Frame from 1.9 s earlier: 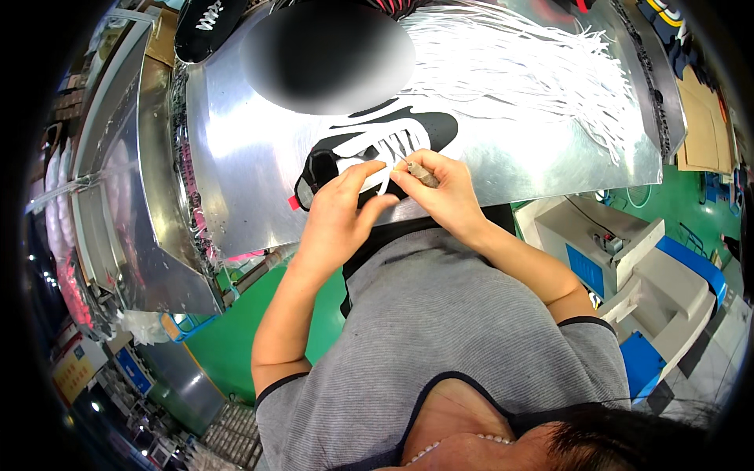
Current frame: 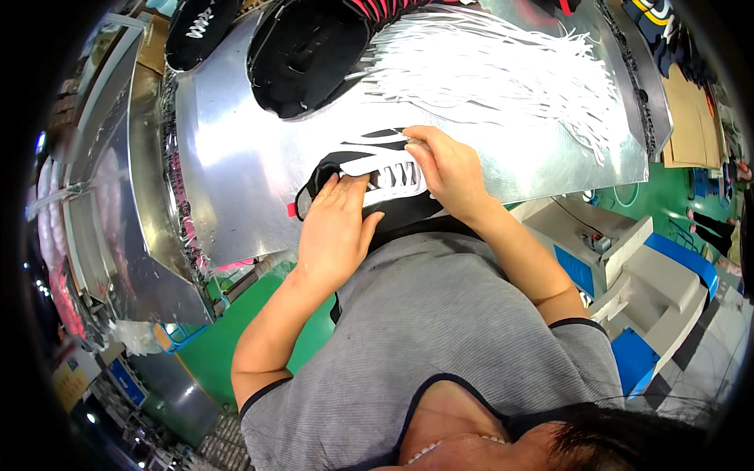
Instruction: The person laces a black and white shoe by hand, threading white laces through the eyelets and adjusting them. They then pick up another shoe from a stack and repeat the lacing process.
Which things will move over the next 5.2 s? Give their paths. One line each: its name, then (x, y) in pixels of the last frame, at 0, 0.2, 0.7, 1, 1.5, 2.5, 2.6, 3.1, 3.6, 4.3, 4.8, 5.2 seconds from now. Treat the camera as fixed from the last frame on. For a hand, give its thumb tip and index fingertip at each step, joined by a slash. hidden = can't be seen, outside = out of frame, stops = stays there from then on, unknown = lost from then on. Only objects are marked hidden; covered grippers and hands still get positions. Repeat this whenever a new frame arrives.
black and white shoe upper: (375, 185) (368, 188) (180, 138) (185, 62) (191, 51) stops
black and white shoe upper: (309, 59) (309, 59) (309, 59) (309, 59) (312, 57) (330, 144) (326, 170) (339, 136) (342, 155) stops
white shoelace: (392, 177) (396, 183) (226, 80) (186, 62) (190, 52) stops
white shoelace: hidden hidden hidden hidden (393, 62) (387, 167) (384, 162) (391, 162) (397, 181) (395, 166) (365, 182) (379, 174)
small lacing awl: (415, 141) (436, 145) (433, 114) (430, 94) (425, 59) (399, 151) (399, 150) (406, 139) (403, 158) hidden hidden hidden
left hand: (373, 214)/(370, 179) (331, 247)/(304, 226) (213, 126)/(194, 113) (226, 32)/(204, 26) (282, 107)/(269, 106) (356, 142)/(333, 134) (360, 144)/(339, 160) (348, 133)/(371, 131) (366, 155)/(369, 144) (384, 168)/(381, 151) (335, 146)/(347, 144) (364, 174)/(357, 151)
right hand: (411, 145)/(412, 133) (419, 152)/(421, 132) (406, 90)/(406, 78) (406, 87)/(406, 81) (399, 70)/(398, 69) (381, 156)/(382, 159) (381, 157)/(383, 158) (382, 141)/(380, 149) (383, 165)/(386, 166) (404, 151)/(404, 143) (412, 133)/(422, 103) (393, 115)/(406, 101)

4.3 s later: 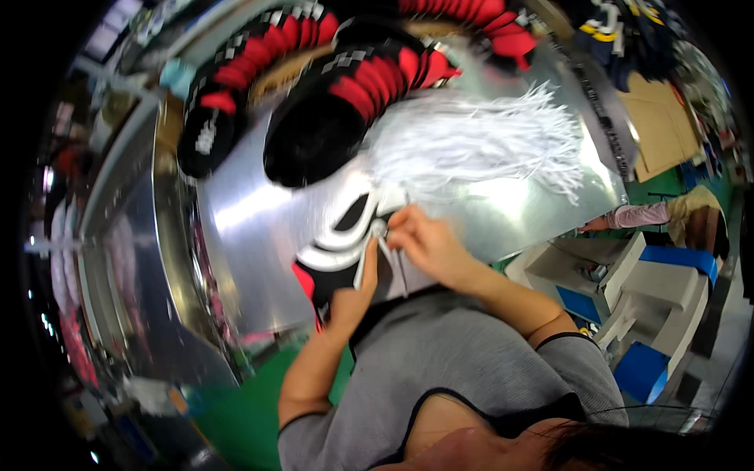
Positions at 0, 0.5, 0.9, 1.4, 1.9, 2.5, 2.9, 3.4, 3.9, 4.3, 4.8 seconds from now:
black and white shoe upper: (346, 241) (343, 241) (342, 241) (322, 239) (260, 236) (333, 255) (340, 249) (345, 246) (337, 263) (333, 263) (343, 257)
white shoelace: (390, 247) (368, 262) (378, 253) (367, 238) (355, 258) (377, 249) (370, 242) (370, 238) (391, 272) (389, 279) (384, 273)
small lacing awl: hidden hidden hidden (387, 234) (384, 228) (381, 220) (395, 248) (419, 226) (446, 202) (407, 216) (420, 217)
left hand: (381, 251)/(376, 237) (339, 235)/(349, 231) (366, 255)/(358, 236) (359, 258)/(353, 247) (291, 251)/(281, 234) (363, 255)/(355, 248) (361, 241)/(354, 244) (365, 256)/(361, 245) (354, 278)/(358, 273) (365, 265)/(368, 266) (363, 249)/(366, 244)
right hand: (395, 233)/(395, 226) (400, 217)/(405, 189) (383, 202)/(392, 187) (366, 246)/(372, 247) (449, 311)/(448, 302) (364, 229)/(363, 222) (385, 253)/(389, 244) (380, 250)/(387, 237) (424, 226)/(430, 207) (383, 243)/(391, 209) (394, 230)/(404, 215)

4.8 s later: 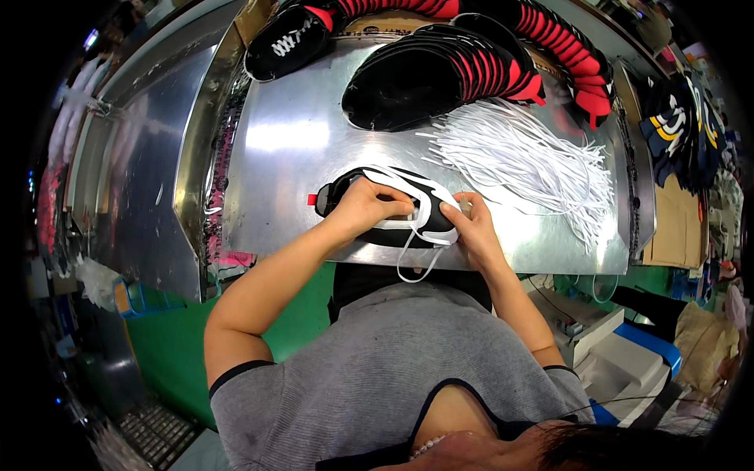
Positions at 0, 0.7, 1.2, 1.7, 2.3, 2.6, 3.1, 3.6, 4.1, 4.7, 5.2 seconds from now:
black and white shoe upper: (389, 207) (391, 204) (402, 197) (387, 211) (391, 201) (395, 202) (395, 198) (389, 195) (395, 198) (391, 199) (387, 207)
white shoelace: (416, 241) (286, 207) (437, 219) (421, 211) (414, 226) (423, 224) (422, 216) (422, 221) (422, 193) (368, 191) (412, 198)
small lacing awl: (465, 207) (474, 195) (469, 204) (448, 191) (428, 213) hidden hidden hidden hidden hidden hidden
left hand: (408, 209)/(411, 207) (167, 218)/(168, 220) (405, 197)/(401, 191) (389, 185)/(387, 211) (406, 208)/(405, 213) (409, 209)/(406, 209) (410, 203)/(406, 211) (411, 201)/(397, 218) (416, 198)/(417, 192) (248, 175)/(268, 165) (405, 232)/(400, 231)
right hand: (441, 207)/(450, 200) (452, 192)/(463, 186) (452, 203)/(456, 197) (423, 196)/(424, 193) (418, 221)/(426, 196) (433, 214)/(439, 208) (433, 209)/(436, 205) (421, 203)/(425, 201) (428, 178)/(428, 176) (430, 167)/(433, 166) (429, 175)/(429, 173)

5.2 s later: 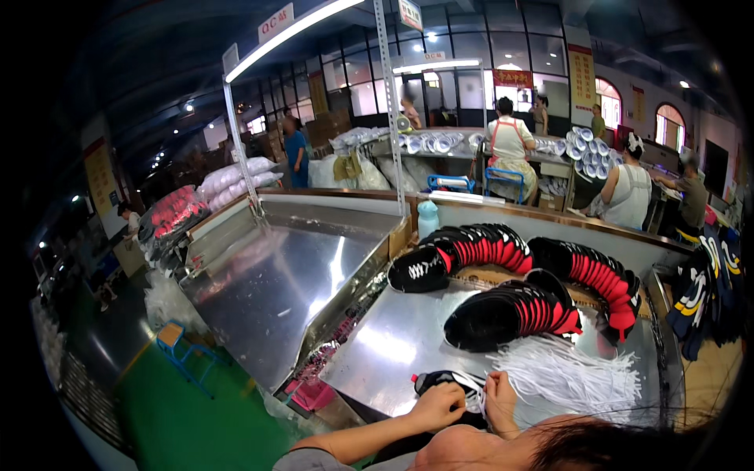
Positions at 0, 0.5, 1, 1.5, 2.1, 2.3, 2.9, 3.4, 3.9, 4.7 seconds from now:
black and white shoe upper: (454, 393) (464, 390) (463, 388) (459, 388) (471, 395) (465, 394) (452, 393) (457, 398) (456, 396) (467, 396)
white shoelace: (474, 391) (475, 395) (473, 397) (478, 388) (490, 404) (480, 403) (476, 408) (474, 410) (474, 408) (485, 408)
small lacing awl: hidden hidden hidden hidden hidden hidden hidden (485, 390) (484, 402) (503, 409)
left hand: (462, 411)/(458, 409) (461, 403)/(459, 390) (463, 404)/(460, 396) (468, 404)/(469, 394) (477, 414)/(478, 404) (465, 414)/(462, 410) (458, 414)/(459, 412) (469, 398)/(461, 374) (466, 397)/(461, 379) (466, 393)/(470, 376)
right hand: (489, 379)/(490, 379) (484, 404)/(484, 402) (476, 410)/(479, 409) (478, 403)/(482, 402) (495, 398)/(497, 394) (482, 405)/(483, 404) (481, 390)/(481, 384) (471, 390)/(471, 389) (480, 403)/(483, 401) (494, 409)/(500, 407)

